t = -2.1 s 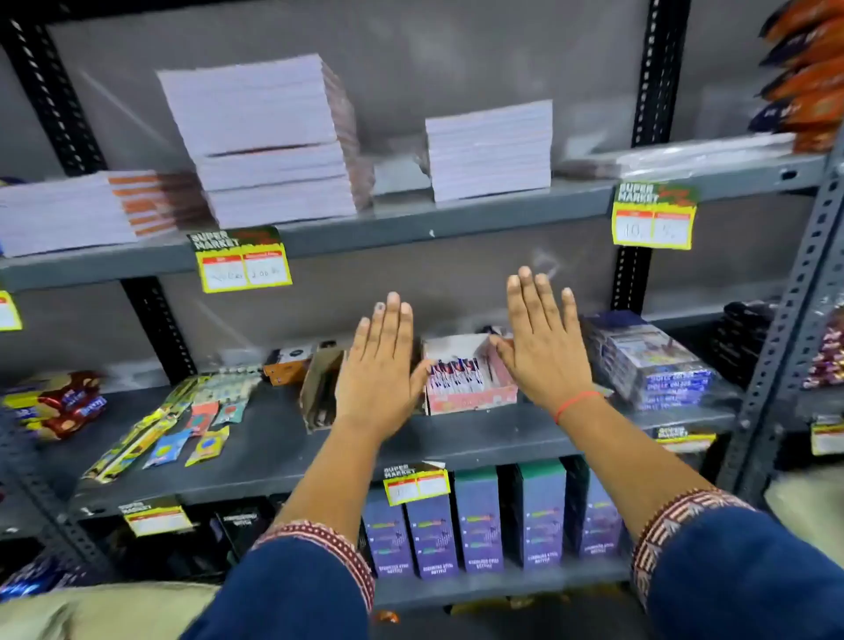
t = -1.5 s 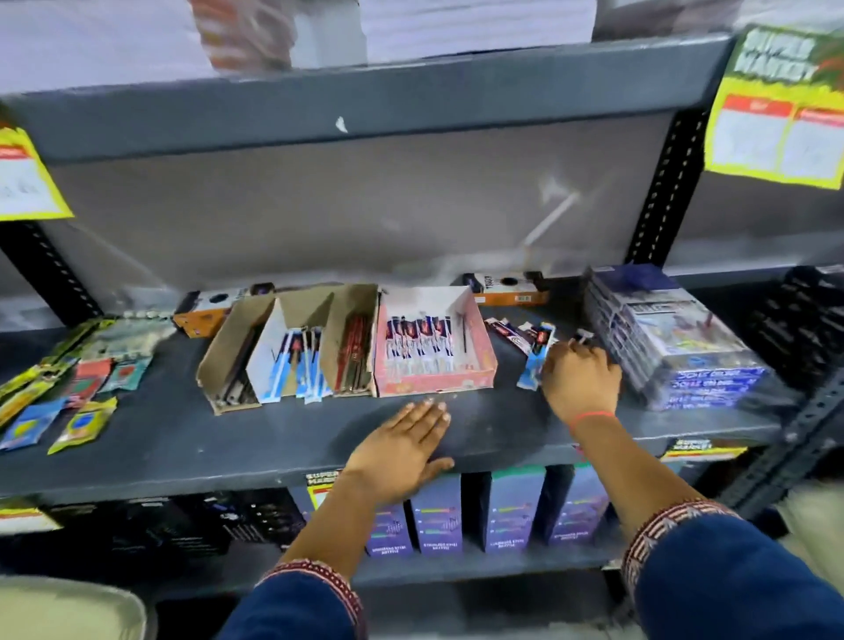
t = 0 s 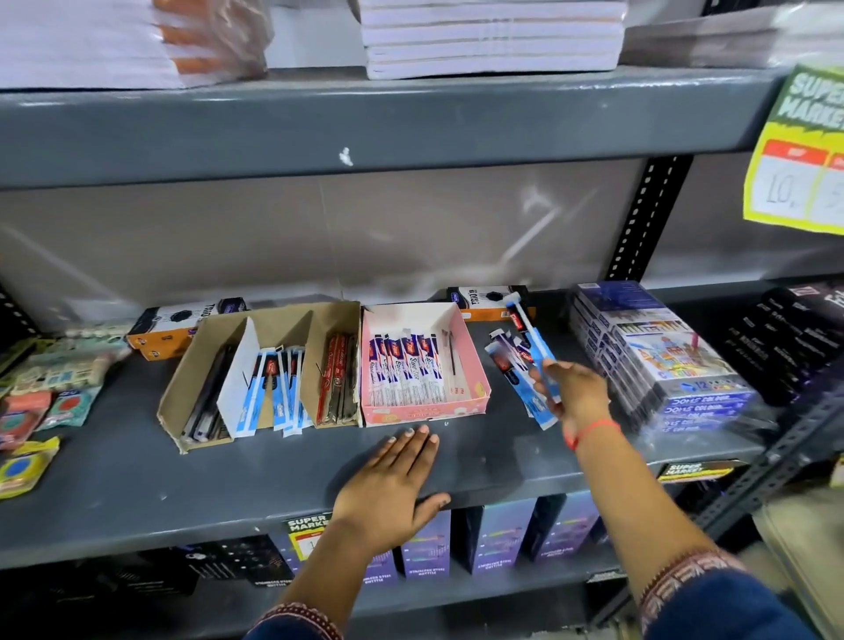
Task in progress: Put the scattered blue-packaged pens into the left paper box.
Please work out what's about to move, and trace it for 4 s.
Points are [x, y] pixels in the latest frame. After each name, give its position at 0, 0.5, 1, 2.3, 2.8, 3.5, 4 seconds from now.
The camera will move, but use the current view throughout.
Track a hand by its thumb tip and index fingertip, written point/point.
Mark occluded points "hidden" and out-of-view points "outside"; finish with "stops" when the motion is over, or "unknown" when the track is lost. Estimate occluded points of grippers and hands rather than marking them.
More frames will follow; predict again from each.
blue-packaged pen: [534, 343] [497, 413] [523, 418] [315, 420] [282, 384] [294, 388] [294, 388]
left hand: [446, 497]/[436, 421] [452, 497]/[435, 429] [446, 479]/[419, 456] [215, 511]/[215, 467] [195, 483]/[206, 479] [206, 497]/[207, 477] [343, 477]/[329, 481]
right hand: [544, 367]/[544, 364] [507, 458]/[515, 453] [513, 475]/[519, 458] [317, 470]/[309, 455] [280, 404]/[266, 396] [270, 393]/[270, 394] [400, 409]/[389, 424]

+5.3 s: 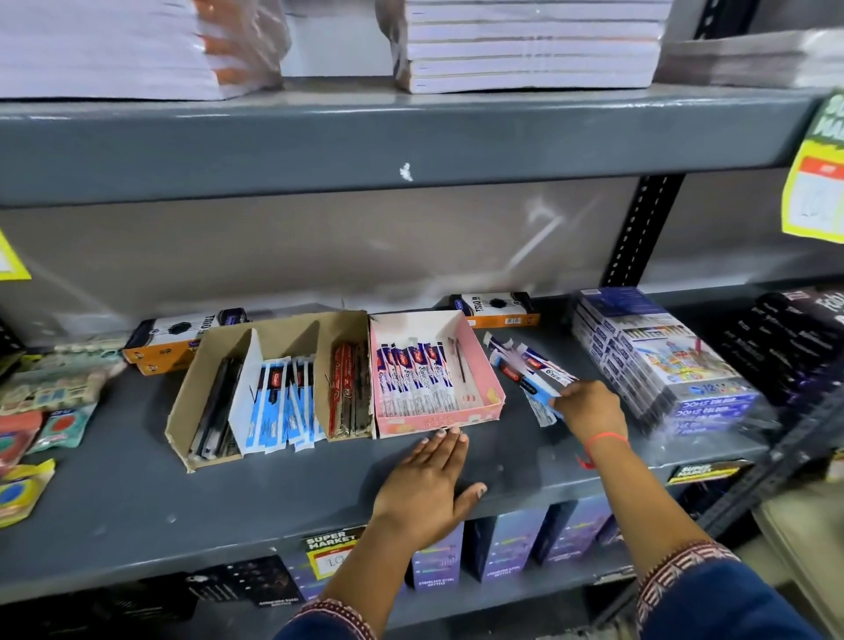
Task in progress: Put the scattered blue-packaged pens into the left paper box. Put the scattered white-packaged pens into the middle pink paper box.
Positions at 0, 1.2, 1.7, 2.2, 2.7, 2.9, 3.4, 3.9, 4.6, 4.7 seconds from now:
blue-packaged pen: [527, 377] [532, 383] [491, 382] [492, 383] [474, 385] [432, 400] [294, 416] [279, 402] stops
left hand: [488, 485]/[467, 422] [481, 476]/[465, 424] [416, 499]/[404, 432] [413, 498]/[402, 431] [403, 501]/[389, 433] [354, 518]/[343, 444] [219, 501]/[219, 507] [204, 503]/[218, 503] [209, 502]/[216, 502] [219, 499]/[226, 504]
right hand: [555, 403]/[559, 416] [547, 413]/[541, 398] [497, 425]/[498, 415] [498, 425]/[499, 416] [483, 427]/[485, 416] [441, 441]/[441, 429] [312, 449]/[297, 426] [294, 419]/[285, 413] [313, 432]/[296, 409] [337, 426]/[321, 404]

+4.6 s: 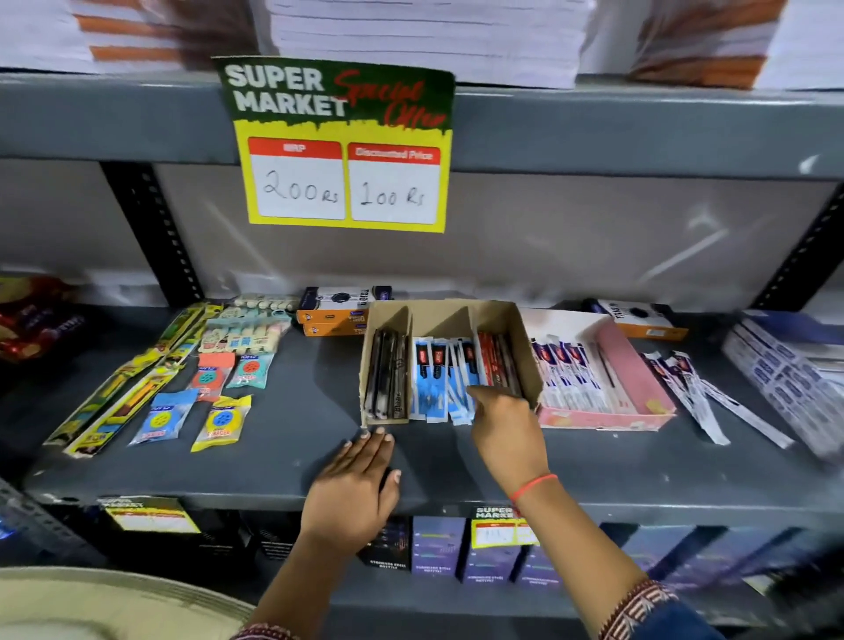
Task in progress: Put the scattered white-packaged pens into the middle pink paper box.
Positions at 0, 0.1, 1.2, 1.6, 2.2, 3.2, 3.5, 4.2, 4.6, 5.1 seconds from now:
white-packaged pen: [696, 397] [696, 397] [699, 381] [695, 385] [740, 371] [606, 352] [570, 366] [601, 374] hidden hidden
white-packaged pen: [678, 393] [678, 393] [678, 393] [678, 393] [678, 393] [678, 393] [678, 393] [686, 395] [743, 362] [772, 362]
left hand: [394, 457]/[379, 459] [404, 456]/[389, 462] [636, 470]/[625, 424] [637, 469]/[624, 424] [639, 469]/[625, 425] [583, 459]/[575, 424] [594, 464]/[572, 429] [620, 463]/[608, 427] [624, 461]/[613, 423] [635, 470]/[607, 440]
right hand: [490, 409]/[467, 386] [517, 407]/[498, 384] [719, 406]/[714, 400] [706, 398]/[703, 400] [710, 414]/[737, 405] [604, 384]/[611, 365] [567, 384]/[573, 380] [699, 419]/[692, 417] [724, 397]/[737, 392] [749, 403]/[767, 397]

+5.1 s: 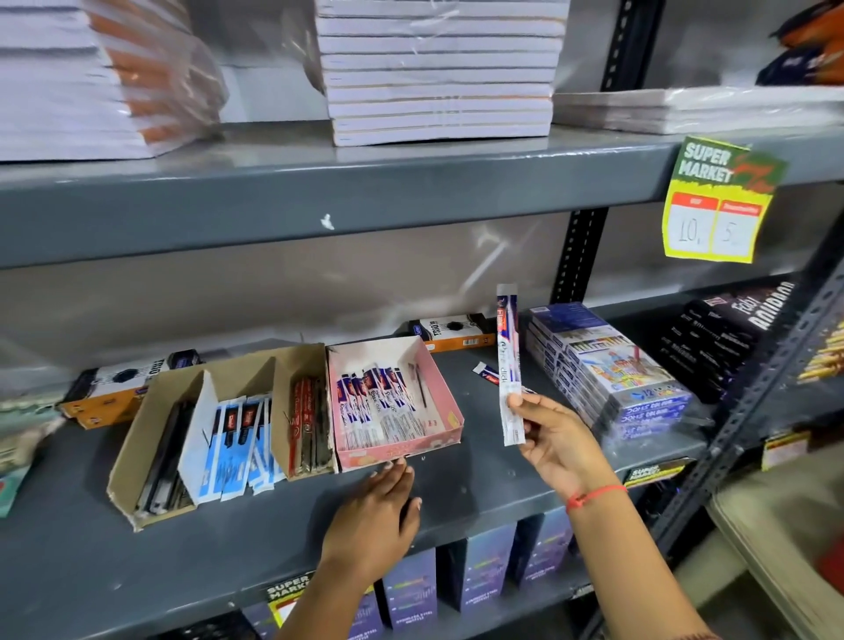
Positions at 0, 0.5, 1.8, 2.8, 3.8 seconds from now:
white-packaged pen: [509, 366] [382, 394] [395, 403] hidden hidden
white-packaged pen: [489, 375] [489, 375] [493, 378] [366, 380] [399, 391]
left hand: [422, 496]/[415, 466] [416, 497]/[411, 458] [419, 490]/[414, 453] [413, 505]/[415, 494] [377, 515]/[372, 494]
right hand: [504, 406]/[508, 400] [395, 409]/[390, 405] [499, 403]/[502, 393] [396, 393]/[380, 388] [429, 396]/[423, 387]

